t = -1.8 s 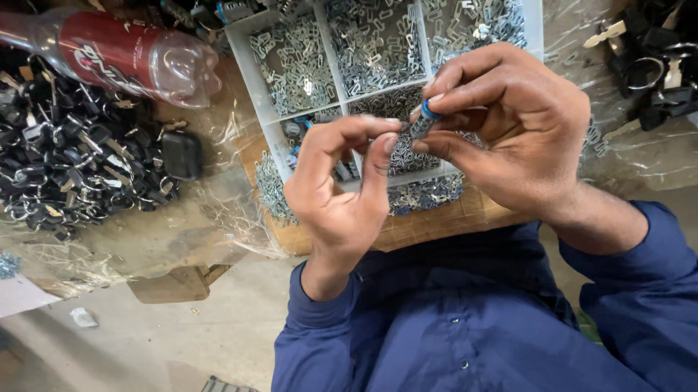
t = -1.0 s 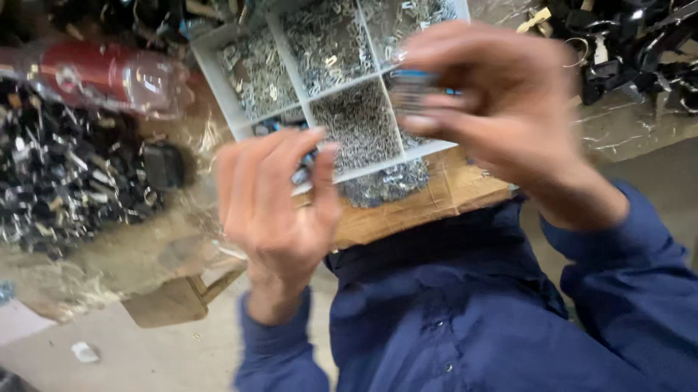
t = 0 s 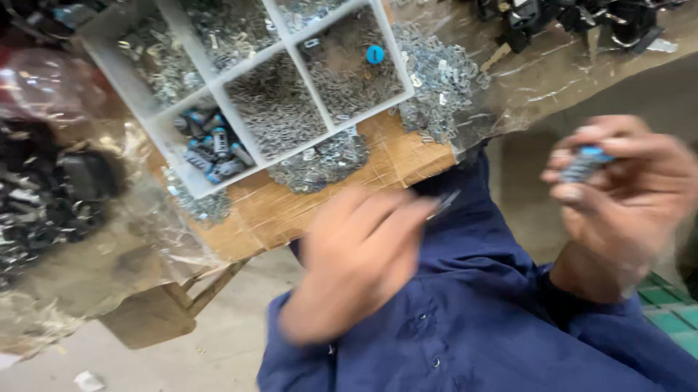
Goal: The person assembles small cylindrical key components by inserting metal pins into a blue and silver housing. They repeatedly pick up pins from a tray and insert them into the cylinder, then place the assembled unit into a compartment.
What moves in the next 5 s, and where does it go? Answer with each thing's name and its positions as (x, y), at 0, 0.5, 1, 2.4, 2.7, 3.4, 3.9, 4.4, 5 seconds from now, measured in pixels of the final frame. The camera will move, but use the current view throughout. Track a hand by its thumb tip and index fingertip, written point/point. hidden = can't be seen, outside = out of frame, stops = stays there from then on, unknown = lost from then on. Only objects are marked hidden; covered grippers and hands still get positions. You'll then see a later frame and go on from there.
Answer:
blue and silver lock cylinder: (583, 164) (481, 120) (478, 198) (389, 243) (372, 266) (374, 233) (386, 229) (386, 231) (384, 260)
black-headed keys on a ring: (440, 206) (448, 145) stops
left hand: (404, 227)/(414, 205) (390, 178)/(392, 158) (407, 181)/(396, 145) (363, 251)/(367, 239) (346, 249)/(335, 241) (335, 238)/(327, 233) (365, 241)/(372, 228) (374, 230)/(367, 228) (375, 250)/(371, 233)
right hand: (556, 184)/(600, 148) (470, 138)/(496, 104) (470, 220)/(487, 188) (394, 253)/(385, 227) (384, 274)/(370, 250) (380, 244)/(372, 216) (390, 243)/(385, 215) (392, 249)/(387, 221) (393, 264)/(384, 240)

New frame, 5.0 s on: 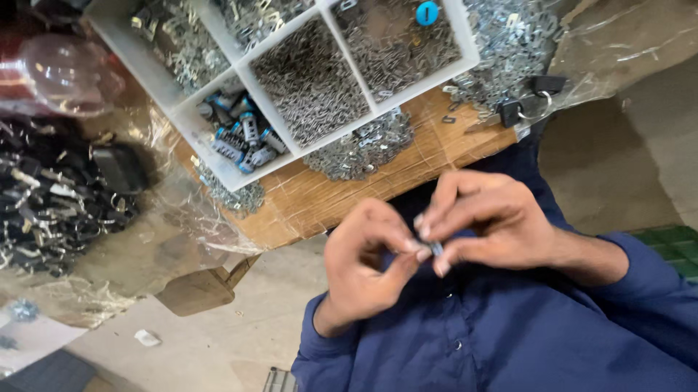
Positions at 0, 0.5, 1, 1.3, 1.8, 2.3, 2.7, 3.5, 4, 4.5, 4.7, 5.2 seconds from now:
blue and silver lock cylinder: (433, 247) (470, 208) (426, 223) (384, 238) (394, 254) (392, 241) (391, 234) (389, 220) (399, 231) (409, 218) (407, 226) (423, 221)
left hand: (425, 238)/(423, 220) (404, 191)/(410, 171) (406, 230)/(404, 222) (356, 249)/(345, 251) (376, 265)/(366, 252) (291, 229)/(253, 207) (323, 235)/(300, 221) (377, 238)/(370, 232) (324, 220)/(277, 200) (383, 239)/(373, 238) (395, 235)/(389, 233) (383, 224)/(377, 212)
right hand: (443, 250)/(434, 225) (471, 221)/(470, 189) (434, 232)/(423, 206) (394, 249)/(376, 227) (402, 261)/(381, 241) (399, 250)/(381, 226) (399, 247)/(384, 223) (400, 234)/(384, 211) (406, 243)/(389, 220) (418, 231)/(404, 200) (414, 235)/(402, 208) (427, 241)/(415, 213)

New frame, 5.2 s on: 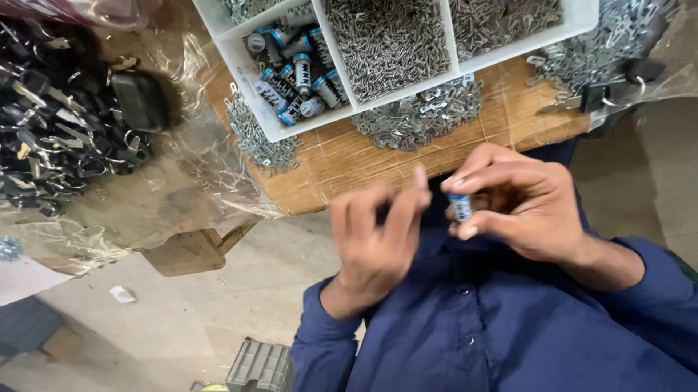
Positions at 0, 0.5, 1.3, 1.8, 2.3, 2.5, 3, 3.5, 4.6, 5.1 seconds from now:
blue and silver lock cylinder: (461, 207) (454, 208) outside (432, 216) hidden hidden hidden hidden hidden hidden
black-headed keys on a ring: (614, 88) (614, 88) (622, 88) (361, 241) hidden hidden hidden hidden hidden hidden
blue and silver lock cylinder: hidden hidden hidden hidden hidden hidden (347, 11) outside (364, 20) (367, 16)
left hand: (416, 204)/(417, 190) (434, 220)/(441, 215) (652, 122)/(692, 89) (396, 231)/(397, 231) (377, 277)/(371, 259) (222, 140)/(176, 122) (330, 68)/(303, 58) (342, 41)/(332, 18) (350, 8)/(335, 14) (361, 33)/(335, 15)
right hand: (461, 229)/(455, 197) (460, 222)/(456, 191) outside (444, 218)/(431, 207) (436, 286)/(420, 183) (418, 141)/(414, 43) outside outside (372, 39)/outside (377, 27)/outside

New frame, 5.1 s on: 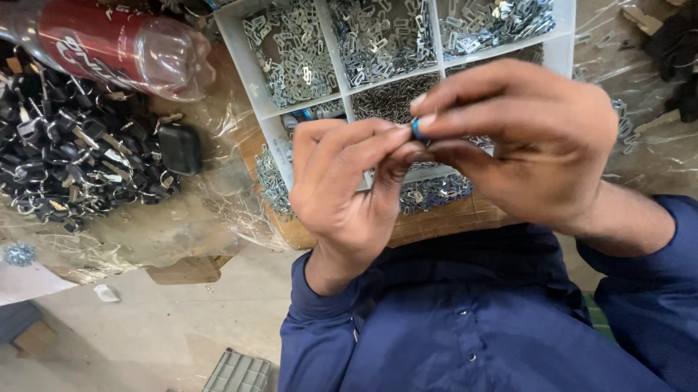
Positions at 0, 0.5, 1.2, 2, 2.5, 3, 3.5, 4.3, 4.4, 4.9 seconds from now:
blue and silver lock cylinder: (420, 133) (423, 131) (422, 126) (431, 101) (422, 114) (427, 108) (425, 118) (424, 125) stops
left hand: (413, 144)/(397, 132) (400, 139)/(383, 137) (401, 140)/(385, 145) (408, 125)/(398, 116) (402, 135)/(388, 130) (408, 138)/(396, 119) (401, 135)/(386, 125) (399, 133)/(383, 130) (401, 136)/(382, 133) (404, 138)/(374, 152)
right hand: (425, 139)/(428, 118) (426, 136)/(442, 110) (427, 135)/(438, 109) (434, 112)/(437, 71) (427, 123)/(441, 101) (433, 117)/(428, 86) (427, 126)/(442, 101) (427, 137)/(442, 108) (427, 138)/(441, 110) (433, 137)/(440, 111)

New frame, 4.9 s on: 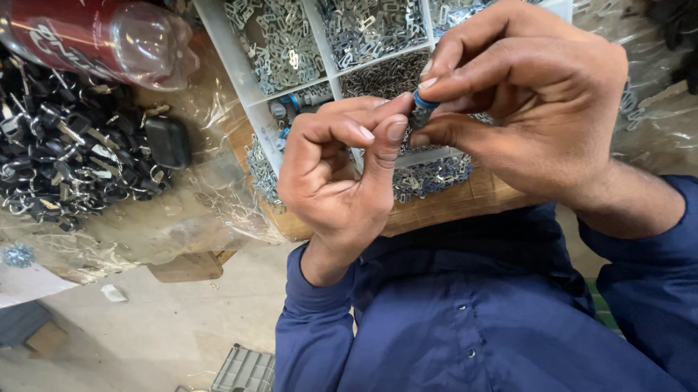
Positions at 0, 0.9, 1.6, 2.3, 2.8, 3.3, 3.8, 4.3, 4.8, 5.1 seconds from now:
blue and silver lock cylinder: (422, 110) (427, 86) (424, 110) (433, 132) (608, 252) (587, 256) outside outside (480, 266) (416, 278)
black-headed keys on a ring: hidden hidden hidden hidden hidden hidden (669, 199) (571, 184) stops
left hand: (399, 120)/(368, 136) (388, 107)/(366, 89) (400, 122)/(371, 121) (414, 134)/(379, 122) (660, 129)/(692, 105) unknown
right hand: (431, 118)/(438, 90) (426, 96)/(439, 55) (418, 115)/(446, 92) (421, 137)/(452, 117) (585, 265)/(621, 243) (582, 271)/(609, 251) outside (662, 160)/outside (477, 282)/(489, 253) (422, 292)/(414, 270)

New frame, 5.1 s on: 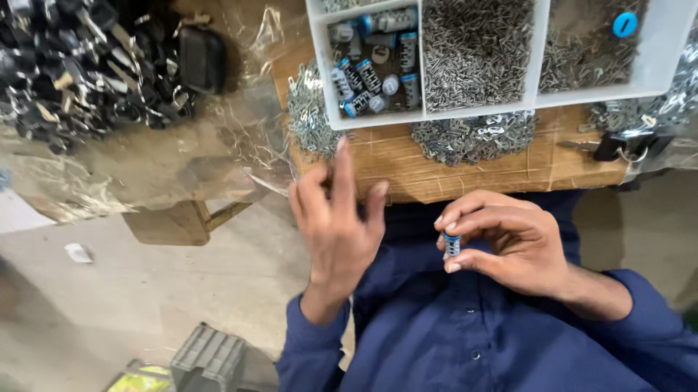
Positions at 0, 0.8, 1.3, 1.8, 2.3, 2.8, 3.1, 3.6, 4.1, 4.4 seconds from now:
blue and silver lock cylinder: (452, 244) (530, 221) (543, 261) (654, 189) (588, 232) (513, 228) (510, 233) (495, 239) (489, 230) (482, 228)
left hand: (377, 186)/(346, 151) (533, 218)/(543, 212) (554, 241)/(571, 224) (575, 182)/(591, 136) (520, 204)/(545, 185) (499, 238)/(524, 230) (466, 218)/(470, 209) (456, 204)/(462, 184) (479, 234)/(486, 231) (473, 236)/(480, 232)
right hand: (457, 260)/(452, 234) (526, 233)/(539, 203) (545, 270)/(549, 244) (634, 201)/(663, 176) (579, 244)/(601, 211) (514, 246)/(519, 218) (506, 249)/(510, 222) (495, 250)/(499, 224) (487, 242)/(489, 213) (482, 243)/(482, 213)

